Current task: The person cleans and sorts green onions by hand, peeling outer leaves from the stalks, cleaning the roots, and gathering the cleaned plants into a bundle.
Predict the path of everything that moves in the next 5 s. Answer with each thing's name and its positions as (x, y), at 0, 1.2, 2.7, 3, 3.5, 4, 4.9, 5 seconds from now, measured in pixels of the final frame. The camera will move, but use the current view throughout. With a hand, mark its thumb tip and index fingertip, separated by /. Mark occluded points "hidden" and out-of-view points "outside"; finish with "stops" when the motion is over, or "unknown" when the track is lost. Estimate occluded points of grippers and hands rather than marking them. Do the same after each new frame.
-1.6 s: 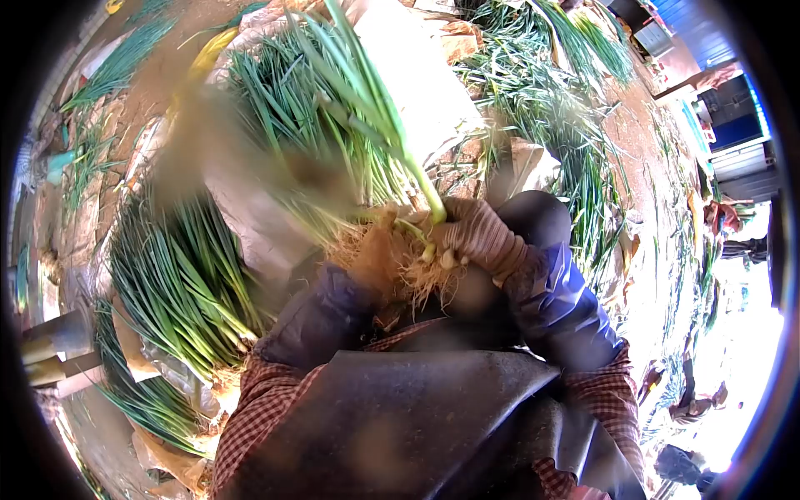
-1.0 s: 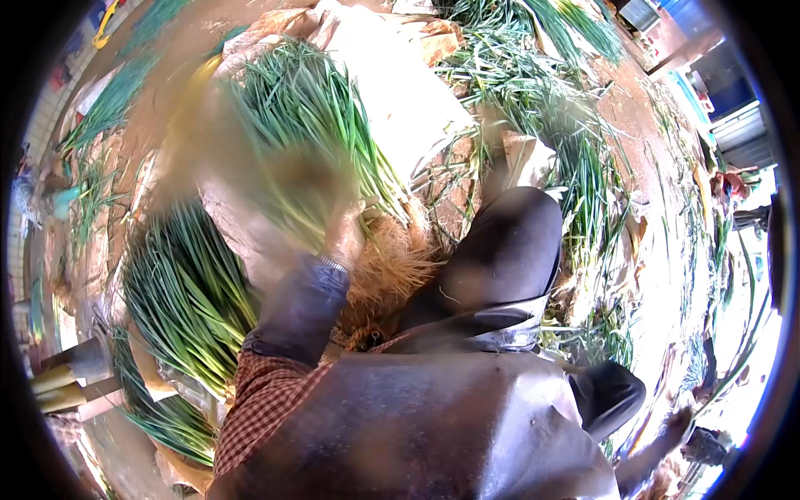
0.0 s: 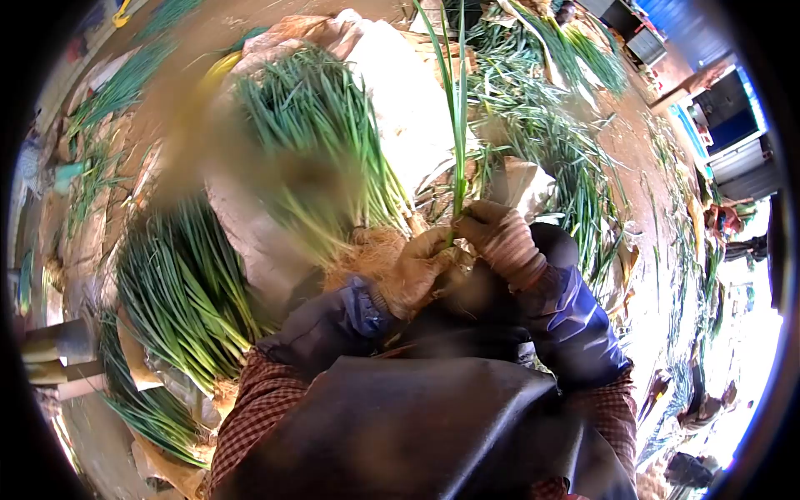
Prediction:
left hand: (459, 252)/(468, 239) (288, 150)/(288, 149) (315, 189)/(304, 182) (260, 158)/(259, 154) (336, 318)/(335, 316) (285, 161)/(292, 167) (318, 151)/(320, 153) (366, 190)/(368, 191)
right hand: (457, 227)/(457, 218) (471, 241)/(466, 227) (455, 246)/(454, 238) (459, 246)/(453, 234) (461, 249)/(456, 235) (464, 250)/(459, 238) stops

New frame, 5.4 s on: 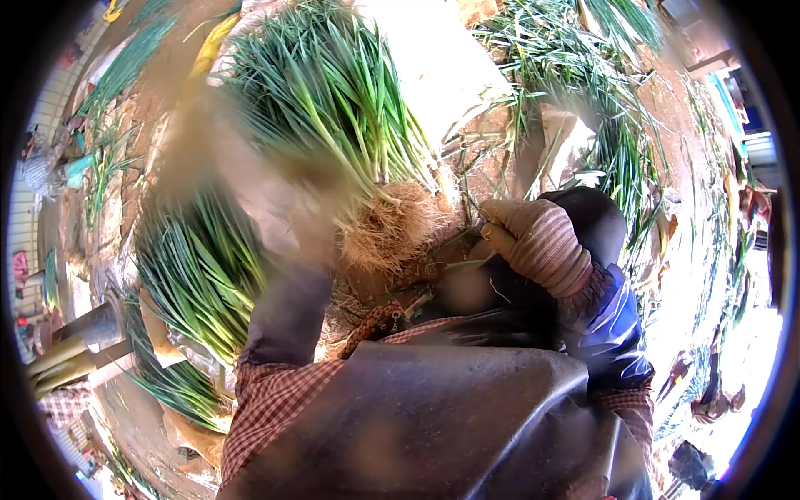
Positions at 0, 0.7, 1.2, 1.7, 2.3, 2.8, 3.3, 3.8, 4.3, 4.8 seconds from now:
clump of onion leaf scraps: hidden hidden hidden hidden hidden hidden (608, 311) (608, 311) (547, 319) (605, 376)
left hand: (346, 194)/(307, 175) (388, 153)/(332, 130) (421, 200)/(420, 173) (416, 186)/(416, 170) (320, 176)/(303, 180) (407, 165)/(398, 137) (350, 109)/(355, 108) (708, 247)/(701, 243) (644, 299)/(641, 294) (644, 294)/(637, 286)
right hand: (493, 228)/(492, 211) (500, 228)/(500, 220) (501, 231)/(500, 221) (497, 230)/(498, 217) (678, 267)/(673, 253) (626, 282)/(623, 272) (606, 303)/(606, 294) (617, 258)/(620, 247) (550, 330)/(552, 324) (599, 419)/(596, 424)

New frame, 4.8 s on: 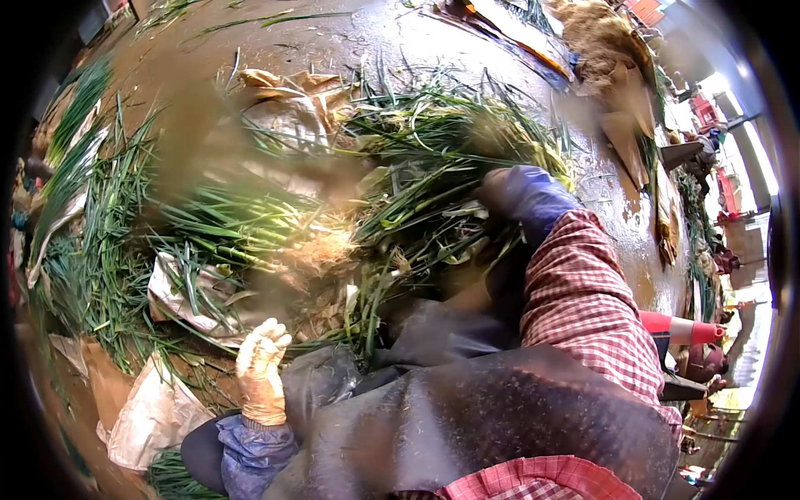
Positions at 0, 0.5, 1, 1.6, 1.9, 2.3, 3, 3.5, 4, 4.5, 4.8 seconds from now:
bunch of green onions: hidden hidden (224, 230) (207, 314) (205, 308) (215, 305) (226, 276) (234, 279) (222, 298) (233, 300) (189, 299)
clump of onion leaf scraps: (431, 200) (383, 243) hidden hidden hidden hidden hidden hidden hidden hidden hidden
left hand: (268, 342)/(269, 324) (281, 339)/(286, 320) (261, 337)/(264, 324) (252, 342)/(251, 329) (255, 339)/(247, 325) (277, 347)/(260, 328) (278, 332)/(273, 325) (288, 339)/(288, 330) (249, 342)/(260, 329) (292, 363)/(302, 352) (261, 344)/(258, 340)
right hand: (489, 202)/(497, 199) (409, 196)/(401, 190) (267, 223)/(274, 220) (260, 348)/(249, 340) (253, 324)/(259, 328) (257, 310)/(255, 310) (314, 375)/(320, 364) (252, 308)/(253, 306) (303, 272)/(303, 272) (297, 212)/(296, 201) (293, 222)/(300, 212)

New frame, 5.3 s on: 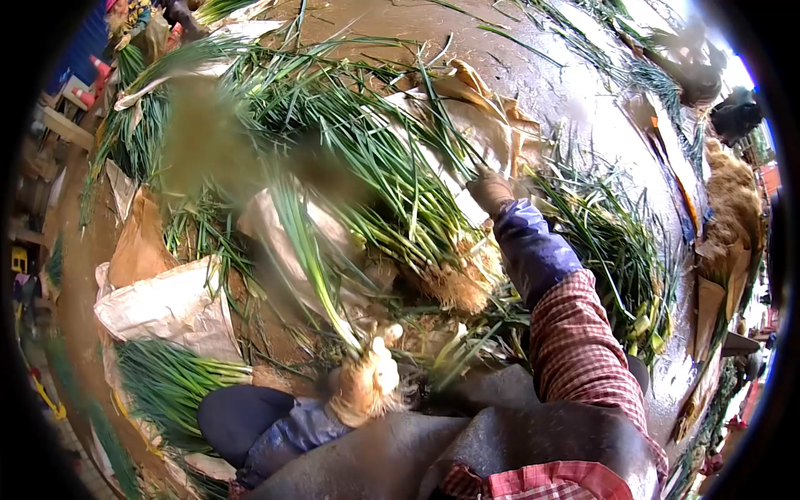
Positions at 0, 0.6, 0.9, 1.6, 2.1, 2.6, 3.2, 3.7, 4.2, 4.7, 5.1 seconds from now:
bunch of green onions: (319, 278) (330, 260) (330, 290) (324, 295) (350, 304) (346, 307) (341, 318) (354, 319) (363, 315) (365, 314) (350, 341)
loose green onion leaves: (456, 144) (465, 170) (636, 262) hidden hidden hidden hidden hidden hidden hidden hidden
left hand: (376, 344)/(397, 332) (386, 336)/(402, 323) (379, 340)/(396, 325) (379, 328)/(399, 322) (378, 333)/(391, 330) (401, 359)/(401, 345) (390, 356)/(400, 351) (415, 369)/(413, 357) (424, 383)/(420, 368) (423, 379)/(421, 367) (401, 386)/(403, 380)
right hand: (468, 185)/(475, 168) (497, 202)/(495, 201) (652, 296)/(652, 284) (496, 203)/(500, 211) (391, 341)/(391, 343) (412, 343)/(395, 326) (589, 250)/(573, 247) (414, 332)/(406, 325) (399, 337)/(401, 333) (402, 347)/(404, 342) (401, 384)/(402, 374)

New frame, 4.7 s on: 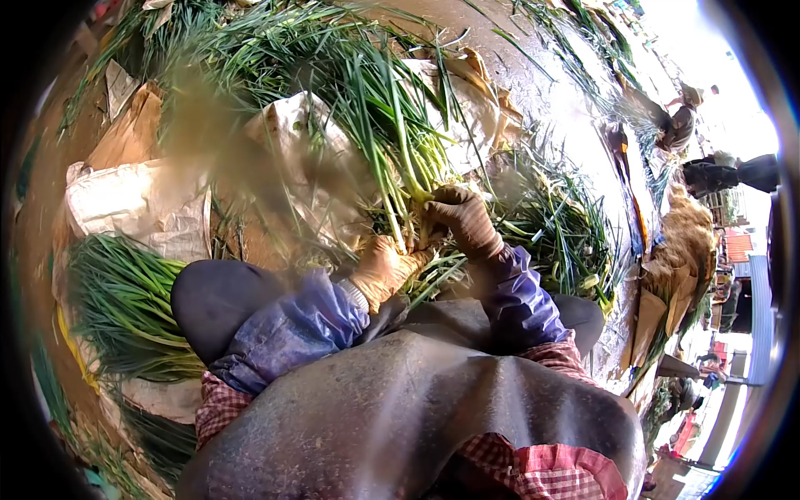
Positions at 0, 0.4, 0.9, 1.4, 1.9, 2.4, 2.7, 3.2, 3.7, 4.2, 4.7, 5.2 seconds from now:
bunch of green onions: (394, 181) (386, 192) (367, 186) (335, 179) (357, 175) (353, 183) (343, 178) (345, 178) (344, 186) (383, 168) (390, 184) (386, 182)
pair of green onions: hidden hidden hidden hidden (407, 155) (407, 155) (407, 155) (395, 143) (424, 143) hidden hidden hidden
left hand: (428, 254)/(427, 244) (422, 240)/(422, 237) (404, 230)/(415, 220) (402, 229)/(404, 218) (403, 214)/(410, 221) (393, 215)/(400, 218) (393, 218)/(394, 219) (400, 223)/(406, 223) (396, 214)/(396, 218) (406, 229)/(411, 226) (408, 226)/(415, 225) (408, 230)/(407, 231)
right hand: (425, 207)/(424, 208) (425, 234)/(424, 229) (455, 271)/(454, 265) (394, 200)/(398, 195) (477, 276)/(475, 272) (407, 266)/(403, 255) (498, 266)/(483, 245) (411, 185)/(414, 182) (424, 197)/(406, 198) (419, 191)/(412, 181) (427, 190)/(415, 189) (421, 255)/(425, 256)

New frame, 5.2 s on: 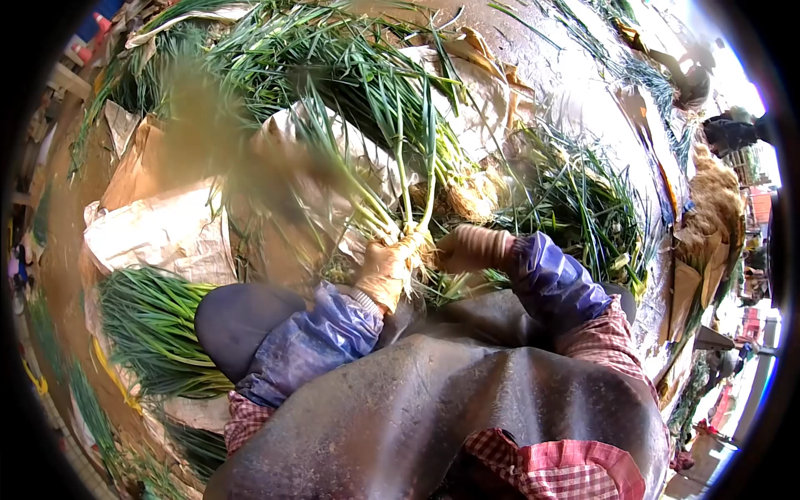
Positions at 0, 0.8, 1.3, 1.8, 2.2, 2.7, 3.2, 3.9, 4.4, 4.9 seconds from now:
bunch of green onions: (390, 187) (390, 193) (389, 188) (385, 188) (377, 186) (363, 188) (380, 201) (390, 209) (367, 198) (360, 187)
left hand: (419, 235)/(418, 235) (418, 235)/(415, 230) (415, 232)/(419, 229) (409, 230)/(417, 227) (411, 240)/(425, 238) (382, 225)/(397, 225) (403, 234)/(430, 234) (436, 275)/(447, 265) (411, 240)/(416, 225) (422, 242)/(419, 210)
right hand: (438, 256)/(443, 257) (440, 174)/(441, 179) (427, 207)/(414, 207) (413, 214)/(417, 213) (417, 259)/(419, 237) (435, 277)/(436, 261) (428, 150)/(429, 144) (392, 147)/(387, 136) (373, 210)/(368, 204) (544, 259)/(524, 249)

